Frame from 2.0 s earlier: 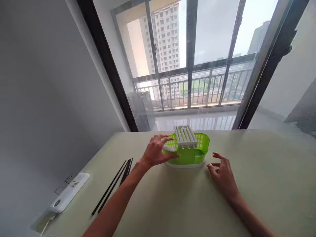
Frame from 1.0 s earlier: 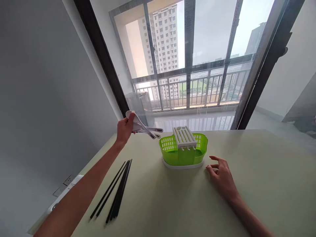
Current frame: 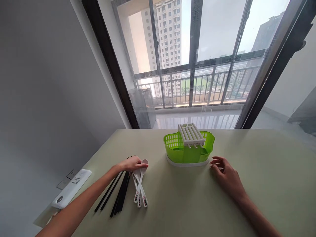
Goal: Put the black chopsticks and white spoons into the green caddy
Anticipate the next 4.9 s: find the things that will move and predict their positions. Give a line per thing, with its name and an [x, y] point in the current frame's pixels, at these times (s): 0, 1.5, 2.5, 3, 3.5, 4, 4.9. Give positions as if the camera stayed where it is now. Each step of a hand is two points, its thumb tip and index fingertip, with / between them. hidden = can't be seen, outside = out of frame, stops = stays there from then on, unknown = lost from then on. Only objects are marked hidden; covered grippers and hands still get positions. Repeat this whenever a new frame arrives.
green utensil caddy: [189, 147] [166, 139] [136, 134] stops
bunch of white spoons: [140, 184] [141, 176] stops
left hand: [150, 166]/[137, 169] [170, 134]/[171, 127] [212, 168]/[216, 164] [214, 170]/[221, 178] [209, 164]/[217, 174] [208, 161]/[217, 175] [210, 163]/[218, 172]
right hand: [213, 164]/[212, 159] [212, 164]/[210, 160] [202, 176]/[203, 179] [206, 192]/[209, 193] [199, 185]/[197, 182] [196, 178]/[194, 180] [197, 174]/[204, 187]

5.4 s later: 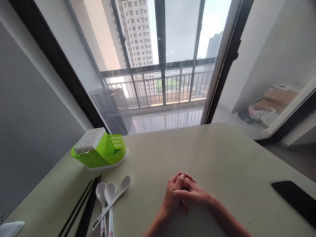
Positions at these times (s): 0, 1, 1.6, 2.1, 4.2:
bunch of black chopsticks: [85, 207] [85, 207] [85, 207] [85, 207] [80, 219]
left hand: [184, 174]/[193, 183] [184, 176]/[194, 183] [184, 178]/[193, 187] [184, 179]/[194, 186] [84, 222]/[87, 220]
right hand: [173, 193]/[180, 203] [172, 195]/[183, 209] [172, 194]/[183, 211] [174, 194]/[184, 211] [171, 195]/[179, 204]

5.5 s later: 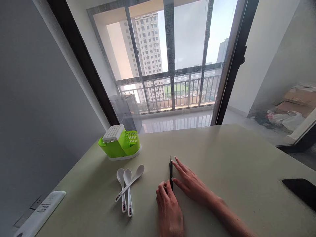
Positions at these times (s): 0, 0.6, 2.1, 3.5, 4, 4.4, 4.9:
green utensil caddy: [120, 144] [120, 144] [120, 144] [120, 144] [120, 143] [141, 140] [175, 137]
bunch of white spoons: [127, 187] [127, 187] [153, 177] [197, 192] [195, 189] stops
bunch of black chopsticks: [171, 184] [171, 193] stops
left hand: [166, 198]/[168, 181] [159, 185]/[151, 171] [150, 185]/[153, 177] [194, 183]/[187, 172] [120, 135]/[116, 130] [146, 132]/[143, 128] [186, 132]/[181, 126]
right hand: [174, 180]/[172, 161] [175, 179]/[170, 166] [181, 169]/[177, 159] [191, 161]/[186, 162] [193, 159]/[189, 158] stops

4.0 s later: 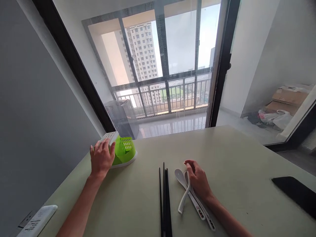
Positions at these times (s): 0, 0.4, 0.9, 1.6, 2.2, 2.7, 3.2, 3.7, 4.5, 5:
green utensil caddy: [116, 151] [137, 147] [170, 142] stops
pair of black chopsticks: hidden hidden hidden [162, 193] [145, 180] [154, 167] [154, 167] [153, 170] stops
left hand: [115, 144]/[111, 138] [140, 139]/[137, 135] [179, 137]/[174, 132] [162, 185]/[157, 187] [144, 181]/[146, 185] [151, 163]/[149, 162] [153, 167]/[152, 167] [157, 170]/[157, 170] [155, 170]/[155, 169] [154, 169]/[154, 168]
right hand: [188, 163]/[185, 163] [188, 163]/[185, 163] [188, 164]/[185, 163] [187, 164]/[185, 164] [191, 164]/[188, 162] [183, 168]/[179, 170] [180, 170]/[176, 172] [178, 175]/[175, 174] stops

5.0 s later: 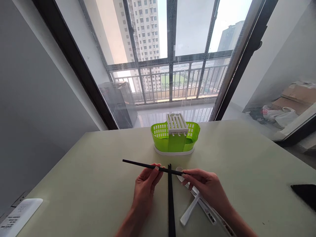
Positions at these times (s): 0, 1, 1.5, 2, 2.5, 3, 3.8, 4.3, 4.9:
pair of black chopsticks: [154, 167] [155, 167] [155, 166] [153, 167] [126, 122] [161, 112] [169, 123] stops
left hand: [157, 169]/[156, 166] [156, 168]/[155, 166] [146, 163]/[146, 162] [142, 163]/[144, 163] [121, 117]/[121, 117] [162, 107]/[157, 106] [162, 122]/[157, 116] [159, 132]/[156, 124] [171, 194]/[165, 197]
right hand: [184, 177]/[181, 174] [182, 179]/[181, 180] [182, 179]/[181, 181] [183, 180]/[181, 181] [199, 162]/[194, 155] [201, 155]/[198, 154] [196, 157]/[193, 156] [196, 159]/[194, 159] [196, 160]/[193, 160]

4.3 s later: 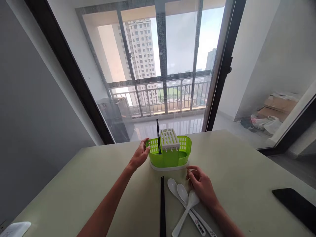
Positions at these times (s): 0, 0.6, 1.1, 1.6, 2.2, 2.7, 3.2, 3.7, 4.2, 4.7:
bunch of black chopsticks: [163, 207] [163, 207] [160, 210] [157, 213] stops
pair of black chopsticks: hidden hidden hidden [150, 208] [132, 191] [150, 174] [151, 175] stops
left hand: [152, 145]/[150, 138] [165, 207]/[159, 211] unknown
right hand: [187, 170]/[186, 171] [187, 171]/[185, 172] [187, 171]/[185, 172] [188, 171]/[185, 172] [194, 169]/[192, 168] [181, 180]/[179, 180] [176, 184]/[174, 181] [178, 182]/[175, 183] stops

